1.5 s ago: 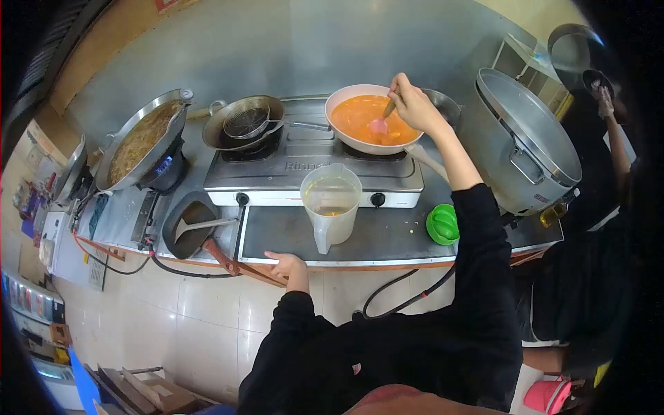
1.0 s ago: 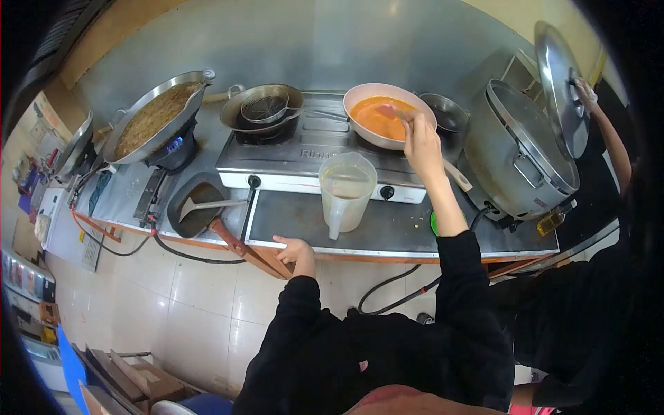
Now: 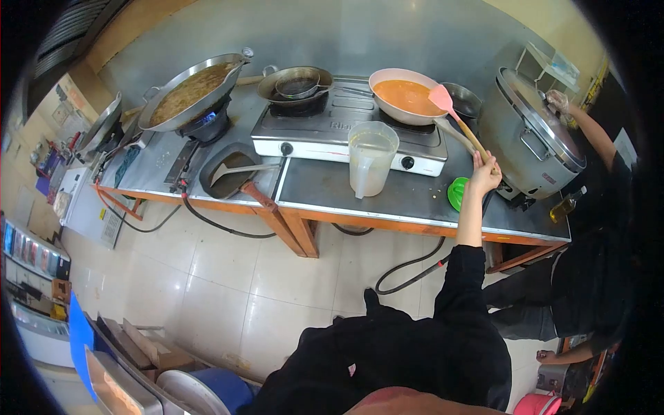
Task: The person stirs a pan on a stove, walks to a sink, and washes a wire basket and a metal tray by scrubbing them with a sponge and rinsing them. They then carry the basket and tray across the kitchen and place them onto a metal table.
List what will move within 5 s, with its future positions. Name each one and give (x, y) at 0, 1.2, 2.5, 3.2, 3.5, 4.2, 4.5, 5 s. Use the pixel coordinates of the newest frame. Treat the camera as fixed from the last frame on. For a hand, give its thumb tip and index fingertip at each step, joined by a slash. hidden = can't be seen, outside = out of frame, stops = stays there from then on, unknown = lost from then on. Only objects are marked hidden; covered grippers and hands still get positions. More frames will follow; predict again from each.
left hand: (311, 334)/(302, 333) (345, 371)/(344, 374) outside outside outside unknown
right hand: (493, 156)/(492, 159) (382, 116)/(384, 106) outside unknown

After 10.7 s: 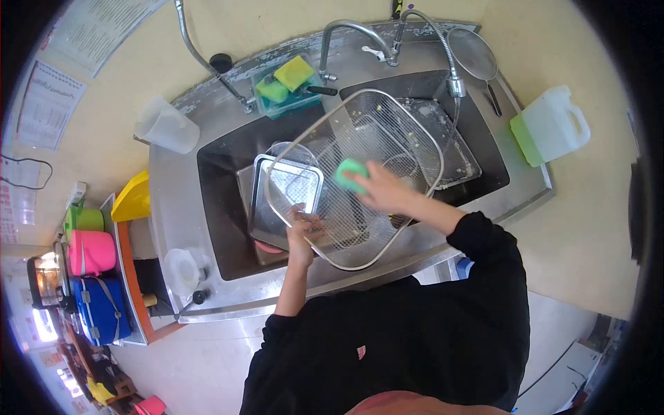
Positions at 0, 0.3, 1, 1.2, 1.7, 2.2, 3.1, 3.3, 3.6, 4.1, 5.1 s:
rectangular wire mesh basket: (355, 178) (400, 171) (432, 162) (433, 160) (431, 153) (418, 137) (424, 128) (422, 120) (422, 122) (429, 124) (411, 141)
green scrub brush: (354, 176) (379, 165) (423, 137) (441, 130) (405, 142) (445, 153) (441, 150) (426, 160) (426, 155) (440, 142) (445, 127)
left hand: (305, 223)/(303, 206) (353, 200)/(351, 186) (398, 166)/(394, 162) (399, 165)/(396, 162) (398, 158)/(397, 154) (386, 141)/(381, 130) (400, 138)/(395, 126) (398, 137)/(392, 125) (398, 140)/(392, 127) (398, 136)/(395, 127) (387, 159)/(379, 147)
right hand: (365, 197)/(350, 172) (387, 185)/(377, 162) (427, 151)/(425, 133) (436, 137)/(440, 124) (409, 157)/(406, 138) (446, 169)/(437, 155) (441, 161)/(436, 150) (431, 170)/(426, 159) (430, 164)/(425, 153) (445, 156)/(438, 144) (445, 135)/(442, 121)

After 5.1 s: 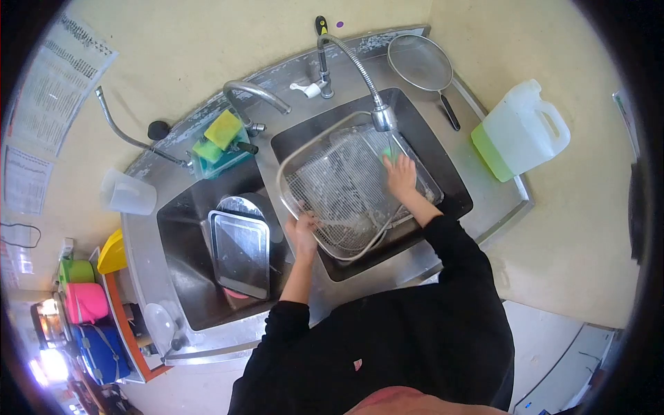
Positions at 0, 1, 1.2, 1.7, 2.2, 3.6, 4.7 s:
rectangular wire mesh basket: (343, 187) (377, 175) (405, 175) (404, 172) (411, 172) (398, 160) (380, 168)
green scrub brush: (391, 158) (370, 178) (365, 165) (373, 174) (358, 173) (381, 215) (389, 202)
left hand: (308, 219)/(303, 203) (328, 204)/(331, 192) (349, 201)/(354, 188) (345, 179)/(355, 180) (346, 171)/(360, 175) (334, 167)/(354, 173) (324, 183)/(337, 180)
right hand: (391, 167)/(385, 153) (368, 193)/(368, 174) (367, 180)/(362, 161) (372, 191)/(372, 171) (357, 180)/(361, 167) (374, 218)/(369, 204) (395, 210)/(382, 195)

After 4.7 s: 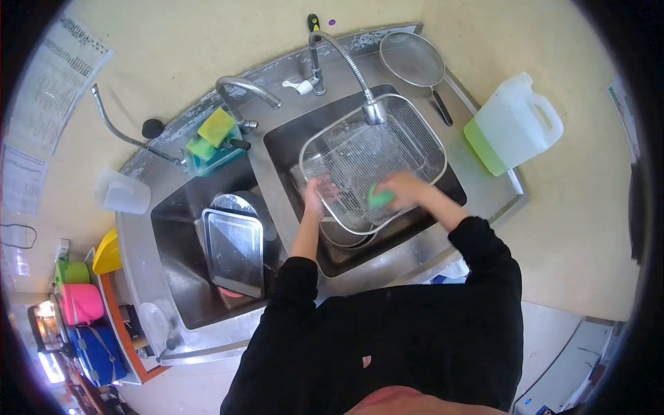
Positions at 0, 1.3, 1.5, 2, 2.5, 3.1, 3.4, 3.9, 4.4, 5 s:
rectangular wire mesh basket: (372, 163) (365, 186) (357, 183) (362, 178) (391, 184) (426, 162) (453, 165) (390, 174) (384, 188) (363, 185)
green scrub brush: (382, 196) (358, 150) (376, 134) (389, 159) (382, 223) (470, 198) (504, 196) (446, 211) (374, 140) (392, 145)
left hand: (317, 178)/(329, 176) (320, 189)/(327, 188) (314, 190)/(319, 185) (307, 189)/(315, 185) (326, 169)/(343, 182) (349, 171)/(352, 163) (366, 186)/(374, 193) (314, 184)/(328, 192) (319, 176)/(333, 188) (305, 163)/(319, 176)
right hand: (388, 205)/(375, 189) (378, 155)/(360, 142) (389, 148)/(375, 134) (393, 175)/(383, 157) (400, 234)/(370, 227) (462, 229)/(458, 186) (504, 213)/(497, 175) (452, 185)/(441, 193) (369, 148)/(374, 132) (386, 151)/(389, 139)

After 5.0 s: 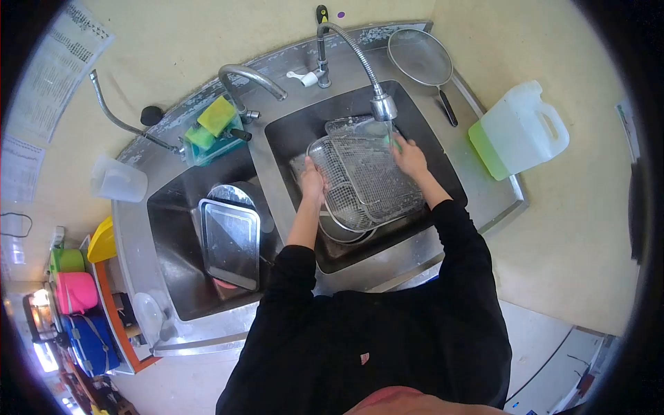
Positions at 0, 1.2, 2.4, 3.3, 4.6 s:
green scrub brush: (396, 143) (404, 187) (402, 138) (369, 134) (380, 126)
left hand: (307, 157)/(320, 170) (300, 156)/(313, 168) (319, 169)/(334, 182) (330, 159)/(341, 172) (318, 167)/(325, 182)
right hand: (389, 149)/(393, 136) (401, 197)/(397, 178) (393, 140)/(397, 129) (372, 141)/(370, 125) (377, 127)/(373, 114)

